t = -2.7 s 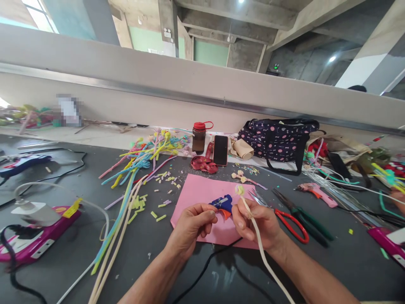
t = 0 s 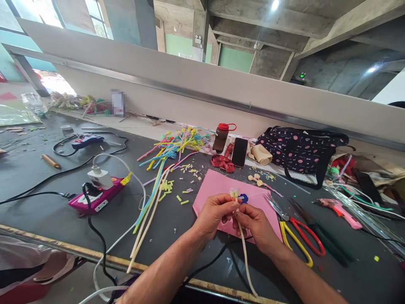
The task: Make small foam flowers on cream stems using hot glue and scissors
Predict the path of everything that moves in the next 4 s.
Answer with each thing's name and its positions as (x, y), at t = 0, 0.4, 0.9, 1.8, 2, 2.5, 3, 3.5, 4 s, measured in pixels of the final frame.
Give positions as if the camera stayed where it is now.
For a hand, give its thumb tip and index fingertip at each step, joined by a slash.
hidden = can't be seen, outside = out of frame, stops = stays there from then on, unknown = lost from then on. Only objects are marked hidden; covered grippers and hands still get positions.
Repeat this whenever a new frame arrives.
cream stem with small foam flower: (244, 243) (245, 244) (244, 240) (240, 232) (238, 232) (237, 233) (231, 225) stops
blue hot glue gun with orange trigger: (244, 198) (244, 198) (244, 198) (244, 198) (244, 198) (244, 198) (244, 198) (242, 200) (268, 188)
left hand: (239, 202)/(240, 204) (243, 206)/(242, 208) (237, 199)/(230, 206) (234, 196)/(230, 202) (233, 195)/(230, 201) (231, 194)/(229, 200) (230, 193)/(228, 199) (228, 190)/(226, 197) (226, 188)/(223, 195)
right hand: (236, 213)/(236, 221) (237, 215)/(234, 221) (234, 221)/(234, 230) (261, 197)/(256, 202) (268, 191)/(264, 195) (259, 200)/(255, 204) (256, 209)/(253, 211) (248, 215)/(246, 208) (263, 198)/(264, 190)

